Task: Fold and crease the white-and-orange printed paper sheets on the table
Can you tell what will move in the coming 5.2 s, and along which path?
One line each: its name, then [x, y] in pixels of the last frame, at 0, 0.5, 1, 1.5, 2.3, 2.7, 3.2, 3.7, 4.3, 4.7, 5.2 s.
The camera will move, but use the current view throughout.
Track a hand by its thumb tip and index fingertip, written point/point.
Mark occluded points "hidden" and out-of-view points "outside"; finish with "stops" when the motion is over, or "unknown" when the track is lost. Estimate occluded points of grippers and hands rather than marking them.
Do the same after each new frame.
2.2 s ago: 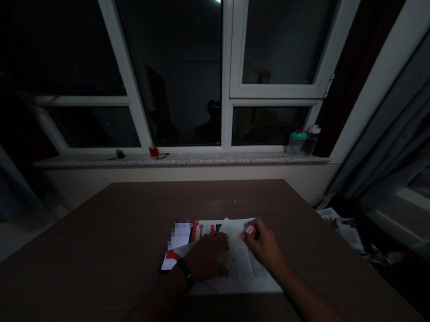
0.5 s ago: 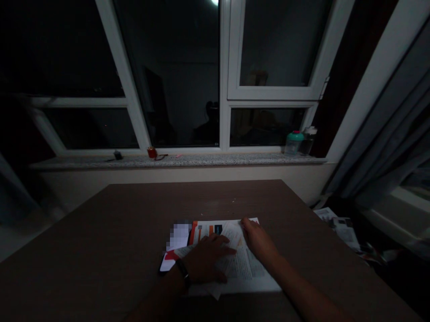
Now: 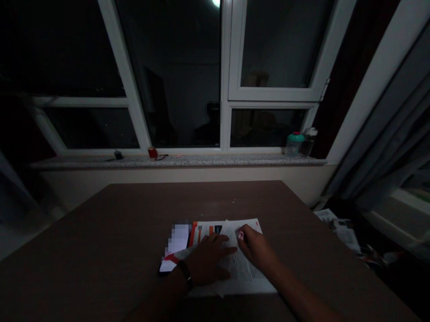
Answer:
left hand: [229, 282]/[238, 251] [228, 284]/[239, 252] [230, 284]/[238, 253] [228, 274]/[235, 246] [229, 272]/[235, 246] [230, 272]/[235, 245] [229, 274]/[233, 247] [229, 274]/[233, 246] [229, 273]/[231, 239] stops
right hand: [242, 236]/[240, 237] [240, 242]/[239, 245] [244, 231]/[241, 232] [243, 235]/[240, 226] [242, 232]/[242, 233] [241, 234]/[241, 235] [242, 240]/[240, 245] [240, 259]/[239, 264] [240, 255]/[240, 261] [239, 253]/[237, 257] [237, 250]/[237, 256]

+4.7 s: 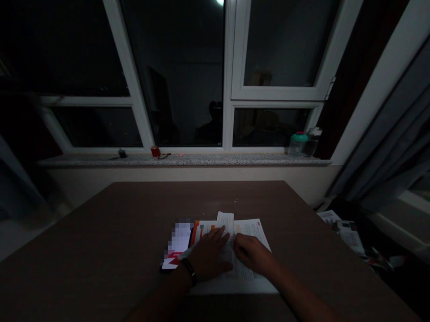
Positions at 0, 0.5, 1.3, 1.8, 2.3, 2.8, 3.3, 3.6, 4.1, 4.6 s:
white-and-orange printed paper sheet: [218, 252] [218, 253] [218, 253] [222, 258] [224, 260] [224, 261] [224, 262] [225, 263] [228, 266] [231, 277]
small pink-and-white paper cutter: hidden hidden [240, 243] [243, 237] [241, 239] [240, 239] [244, 230] [249, 228] [248, 227] [239, 230]
left hand: [230, 270]/[231, 236] [230, 271]/[230, 236] [228, 269]/[231, 238] [227, 259]/[234, 242] [220, 244]/[221, 229] [218, 249]/[224, 230] [221, 258]/[239, 230] [230, 263]/[237, 229] [233, 277]/[239, 250] [236, 266]/[237, 255]
right hand: [240, 253]/[238, 257] [238, 249]/[238, 256] [242, 249]/[242, 248] [243, 240]/[243, 240] [241, 245]/[240, 243] [241, 244]/[238, 241] [240, 233]/[241, 231] [247, 233]/[245, 228] [251, 233]/[245, 225] [240, 242]/[236, 224]

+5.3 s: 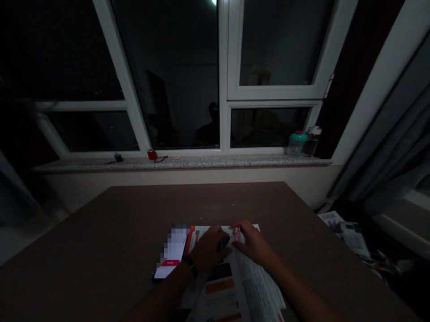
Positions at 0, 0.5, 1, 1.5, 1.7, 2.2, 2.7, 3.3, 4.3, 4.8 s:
white-and-orange printed paper sheet: [232, 284] [234, 291] [235, 294] [234, 295] [234, 296] [233, 294] [233, 293] [233, 292] [229, 278] [227, 276]
small pink-and-white paper cutter: [237, 234] [239, 238] [240, 244] [239, 246] [238, 246] [239, 245] [237, 244] [236, 246] hidden hidden
left hand: [231, 251]/[230, 242] [228, 256]/[229, 249] [228, 246]/[228, 249] [226, 246]/[227, 250] [225, 245]/[226, 249] [225, 242]/[225, 247] [227, 244]/[226, 250] [225, 242]/[225, 249] [226, 273]/[231, 246] [224, 262]/[231, 239]
right hand: [238, 244]/[233, 229] [239, 242]/[233, 238] [239, 246]/[235, 247] [236, 247]/[233, 249] [235, 247]/[233, 249] [234, 245]/[233, 248] [234, 246]/[233, 245] [235, 247]/[231, 246] [238, 251]/[232, 236] [236, 249]/[229, 237]

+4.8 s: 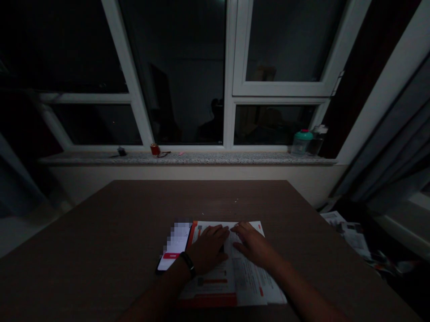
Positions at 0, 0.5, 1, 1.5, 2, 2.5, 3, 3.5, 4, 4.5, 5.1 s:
right hand: [237, 244]/[231, 232] [236, 255]/[230, 233] [249, 239]/[244, 231] [240, 249]/[233, 237] [235, 254]/[232, 231] stops

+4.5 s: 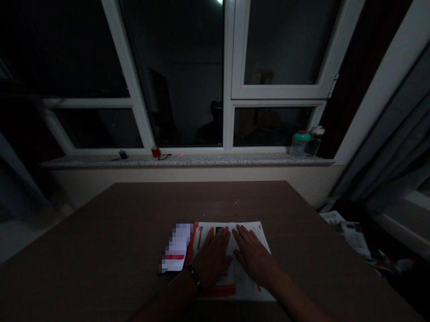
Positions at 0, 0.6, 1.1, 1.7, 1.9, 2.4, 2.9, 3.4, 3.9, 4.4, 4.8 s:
white-and-orange printed paper sheet: [228, 262] [227, 262] [225, 261] [224, 262] [224, 262] [223, 262] [222, 259] [219, 258] [213, 258] stops

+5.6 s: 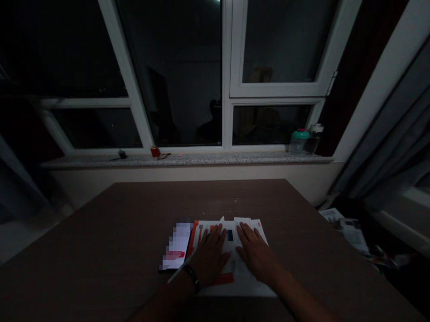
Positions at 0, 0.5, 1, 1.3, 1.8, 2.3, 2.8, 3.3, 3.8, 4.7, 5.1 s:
white-and-orange printed paper sheet: [210, 255] [208, 255] [210, 254] [210, 255] [211, 255] [211, 255] [211, 255] [211, 255] [212, 251] [216, 248] [218, 249]
torn-off printed paper half: [255, 251] [256, 251] [253, 251] [254, 252] [254, 250] [262, 250] [268, 249] [326, 204] hidden hidden hidden
left hand: [228, 254]/[228, 232] [225, 253]/[226, 231] [228, 253]/[230, 233] [229, 253]/[229, 232] [230, 256]/[230, 234] [229, 255]/[230, 233] [229, 255]/[230, 233] [227, 252]/[228, 237] [231, 261]/[230, 237] [236, 277]/[235, 240] [234, 266]/[236, 242]

